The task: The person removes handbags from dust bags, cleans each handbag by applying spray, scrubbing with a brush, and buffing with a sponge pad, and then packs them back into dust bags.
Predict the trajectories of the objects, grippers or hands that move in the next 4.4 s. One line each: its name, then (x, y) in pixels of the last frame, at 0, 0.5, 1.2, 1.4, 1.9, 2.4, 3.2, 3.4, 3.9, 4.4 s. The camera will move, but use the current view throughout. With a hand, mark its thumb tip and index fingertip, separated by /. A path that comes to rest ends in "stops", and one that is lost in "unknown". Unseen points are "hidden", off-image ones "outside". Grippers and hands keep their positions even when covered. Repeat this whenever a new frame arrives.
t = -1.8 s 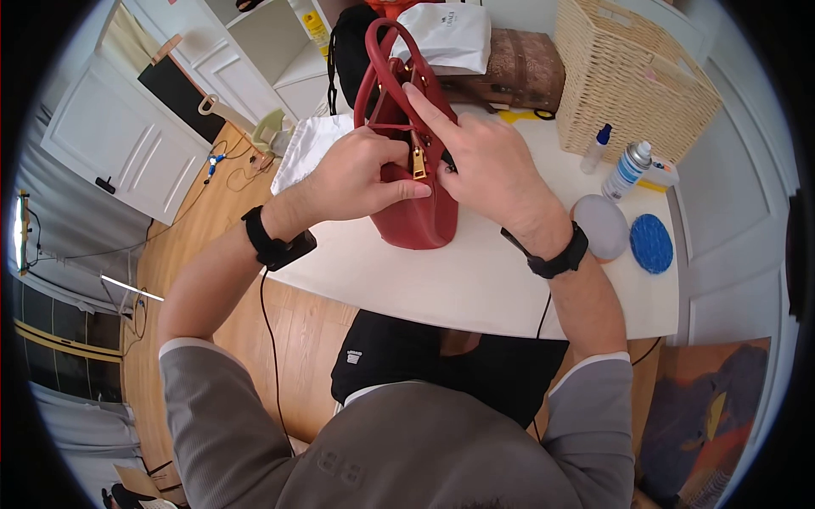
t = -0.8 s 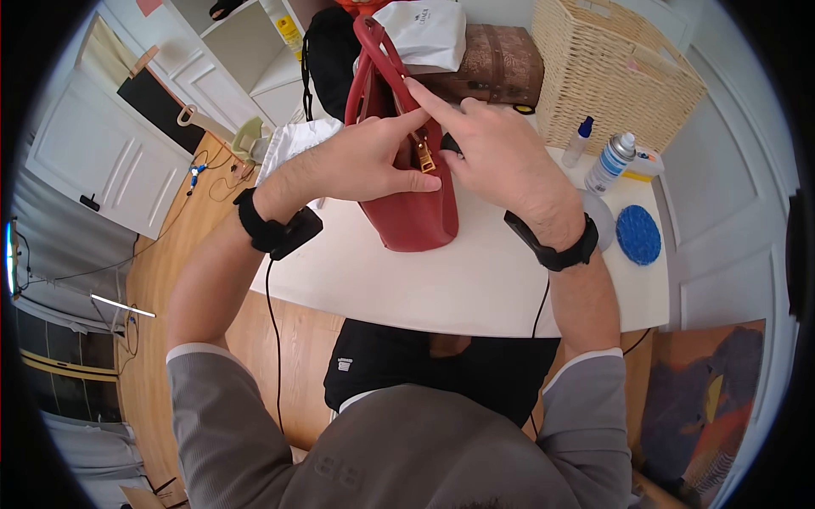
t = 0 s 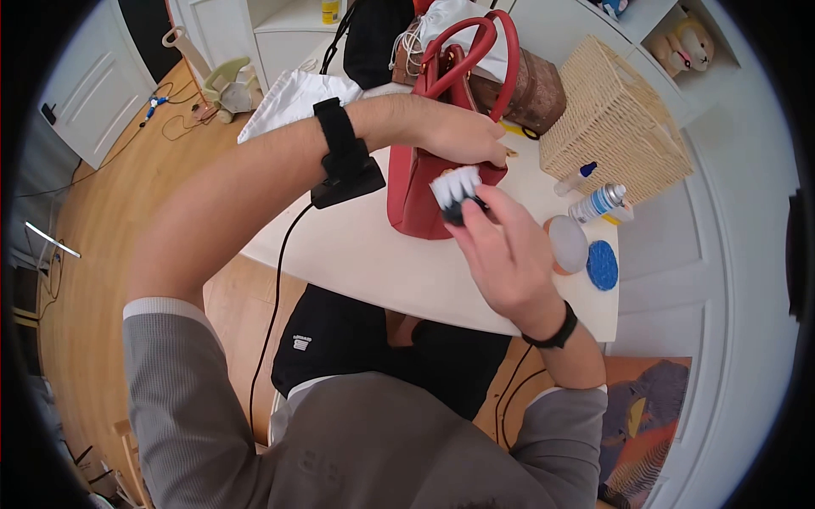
red leather handbag: (436, 146) (433, 157) (437, 161) (435, 163) (435, 162) (437, 162) (442, 178) (453, 178) (480, 178) (467, 156)
round black brush with white bristles: (458, 197) (426, 256) (448, 249) (471, 205) (440, 263) (424, 231) (483, 285) (497, 292) (509, 290) (516, 224)
left hand: (498, 164)/(485, 154) (505, 174)/(482, 161) (522, 161)/(491, 166) (524, 154)/(488, 157) (525, 155)/(485, 159) (522, 156)/(492, 142) (470, 190)/(485, 161) (502, 182)/(492, 163) (512, 98)/(525, 88) (412, 88)/(453, 51)
right hand: (461, 222)/(471, 198) (435, 273)/(427, 253) (454, 263)/(450, 242) (472, 230)/(481, 201) (448, 274)/(440, 254) (434, 250)/(428, 231) (482, 299)/(491, 281) (494, 306)/(503, 288) (505, 306)/(513, 278) (508, 248)/(496, 208)

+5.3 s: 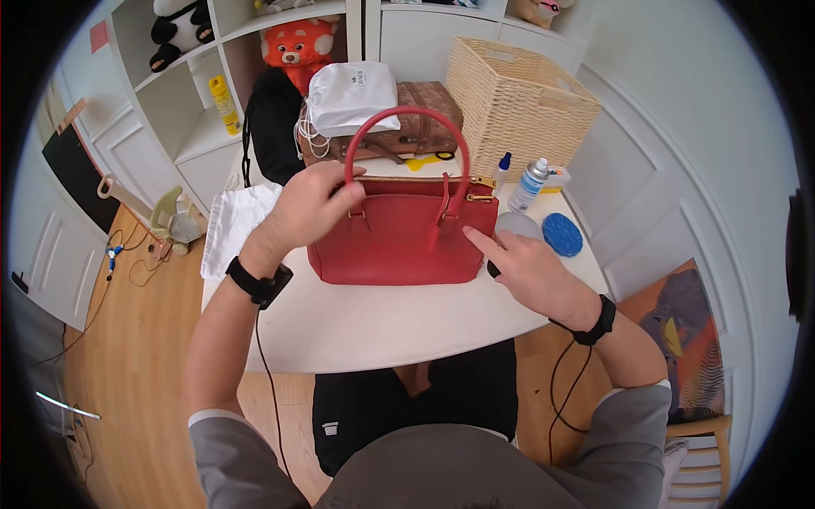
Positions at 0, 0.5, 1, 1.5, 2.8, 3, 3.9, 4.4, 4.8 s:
red leather handbag: (400, 234) (389, 234) (372, 238) (370, 234) (386, 233) (387, 233) (377, 210) (379, 219) (379, 220)
round black brush with white bristles: (493, 267) (429, 270) (402, 251) (388, 243) (438, 208) (441, 190) (405, 211) (380, 161) (393, 277)
left hand: (364, 211)/(361, 168) (370, 173)/(353, 189) (378, 206)/(372, 160) (376, 208)/(376, 167) (357, 220)/(354, 177) (360, 218)/(352, 179) (348, 166)/(340, 156) (346, 181)/(345, 159) (343, 198)/(348, 159)
right hand: (503, 274)/(473, 233) (438, 281)/(405, 211) (409, 262)/(395, 175) (392, 255)/(384, 199) (444, 232)/(443, 191) (445, 212)/(448, 174) (420, 228)/(412, 209) (388, 187)/(394, 160) (395, 286)/(391, 272)

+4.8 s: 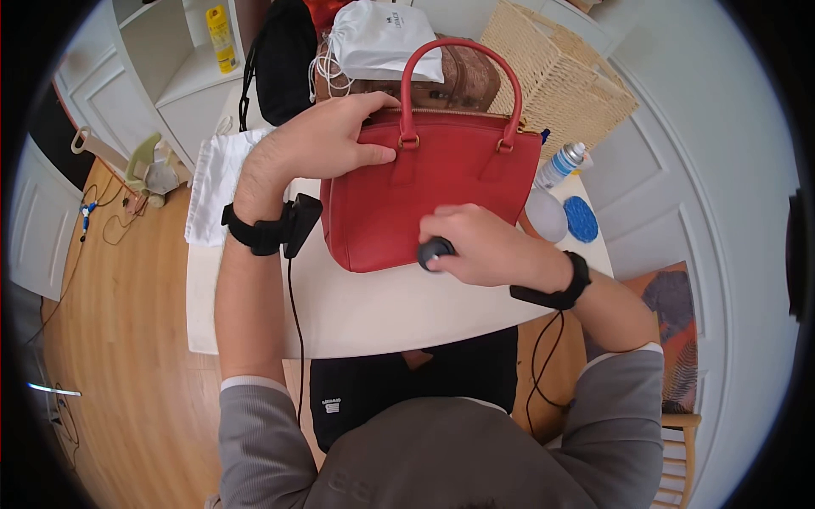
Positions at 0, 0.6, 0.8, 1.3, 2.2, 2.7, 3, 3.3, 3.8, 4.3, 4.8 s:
round black brush with white bristles: (436, 253) (438, 188) (461, 244) (462, 202) (375, 264) (377, 147) (423, 265) (367, 248) (530, 227) (375, 203) (515, 192)
left hand: (386, 154)/(393, 108) (380, 134)/(383, 100) (385, 139)/(389, 104) (391, 116)/(399, 96) (392, 110)/(392, 107) (366, 71)/(382, 105) (392, 125)/(377, 120) (389, 136)/(379, 118) (388, 144)/(381, 119) (376, 91)/(373, 107) (382, 112)/(372, 119)
right hand: (436, 264)/(434, 248) (455, 205)/(439, 184) (475, 242)/(459, 227) (483, 211)/(465, 194) (389, 260)/(369, 248) (397, 162)/(376, 144) (434, 262)/(411, 257) (393, 249)/(372, 245) (541, 235)/(524, 224) (396, 234)/(382, 215) (521, 215)/(510, 198)

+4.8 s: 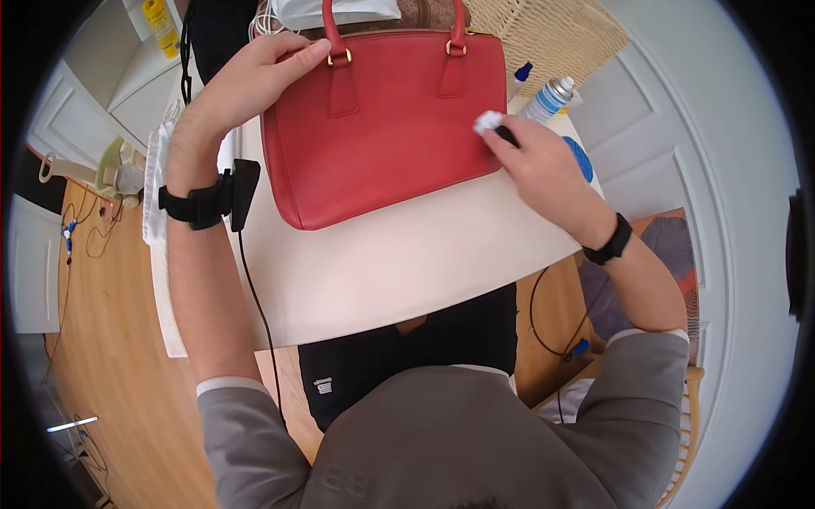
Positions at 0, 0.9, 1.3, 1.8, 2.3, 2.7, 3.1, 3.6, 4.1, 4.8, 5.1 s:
red leather handbag: (385, 125) (385, 122) (388, 124) (383, 121) (380, 122) (389, 123) (386, 125) (385, 123) (384, 119) (417, 142) (412, 150)
round black brush with white bristles: (497, 130) (456, 88) (499, 60) (389, 136) (417, 125) (512, 42) (489, 140) (483, 156) (499, 106) (588, 53) (581, 31)
left hand: (323, 54)/(317, 66) (315, 25)/(321, 56) (320, 76)/(325, 62) (310, 77)/(315, 57) (315, 73)/(319, 59) (314, 77)/(320, 59) (318, 75)/(324, 58) (314, 75)/(320, 59) (309, 73)/(316, 58) (327, 142)/(328, 100) (334, 170)/(325, 123)
right hand: (506, 156)/(491, 136) (468, 118)/(457, 92) (515, 79)/(507, 49) (405, 150)/(397, 136) (439, 135)/(415, 117) (525, 54)/(522, 33) (503, 137)/(490, 124) (493, 152)/(482, 137) (512, 113)/(506, 94) (594, 68)/(605, 40) (582, 30)/(589, 11)

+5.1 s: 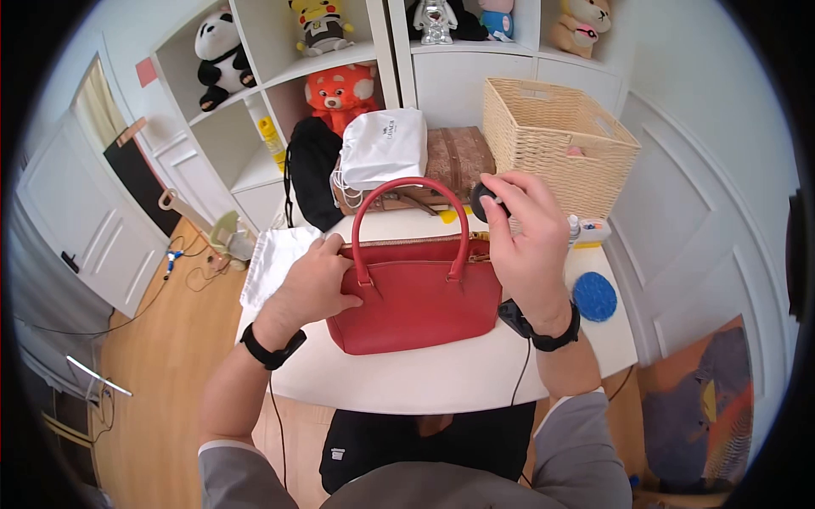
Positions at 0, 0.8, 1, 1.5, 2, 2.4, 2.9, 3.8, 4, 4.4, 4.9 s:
red leather handbag: (413, 295) (401, 278) (409, 281) (436, 284) (422, 284) (412, 271) (367, 230) (372, 235) (365, 231) (350, 231) (351, 220)
round black brush with white bristles: (486, 201) (526, 197) (524, 193) (520, 195) (516, 196) (465, 209) (439, 251) (463, 246) (483, 208) (409, 257) (454, 202)
left hand: (354, 302)/(353, 272) (334, 262)/(338, 237) (332, 256)/(338, 228) (396, 334)/(412, 306) (465, 284)/(434, 266) (423, 252)/(412, 231) (328, 192)/(330, 179) (329, 207)/(328, 190) (318, 202)/(319, 186) (305, 198)/(307, 183) (301, 182)/(309, 173)
right hand: (491, 199)/(491, 179) (528, 188)/(524, 187) (524, 183)/(523, 184) (521, 183)/(521, 185) (516, 187)/(516, 179) (474, 205)/(468, 190) (450, 241)/(438, 227) (465, 241)/(459, 226) (484, 220)/(484, 207) (422, 254)/(412, 235) (464, 194)/(463, 182)

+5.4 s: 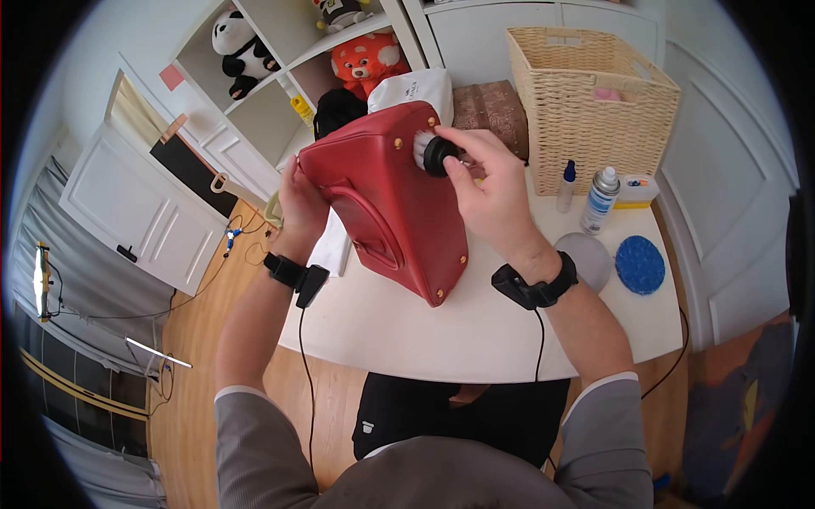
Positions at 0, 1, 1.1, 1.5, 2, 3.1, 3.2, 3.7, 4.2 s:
red leather handbag: (388, 197) (384, 221) (387, 224) (379, 226) stops
round black brush with white bristles: (436, 154) (440, 141) (423, 156) (429, 188) (466, 260) (449, 266) (414, 201) (449, 288) (374, 246)
left hand: (293, 151)/(323, 140) (385, 125)/(406, 141) (390, 130)/(406, 141) (387, 136)/(403, 139) (392, 136)/(413, 136) (381, 129)/(409, 124) (381, 128)/(413, 129) (378, 118)/(408, 136) (377, 118)/(408, 127)
right hand: (449, 160)/(440, 130) (436, 170)/(449, 123) (426, 181)/(431, 138) (434, 210)/(429, 173) (470, 276)/(465, 253) (454, 277)/(444, 251) (418, 221)/(420, 183) (454, 306)/(446, 282) (387, 268)/(375, 235)

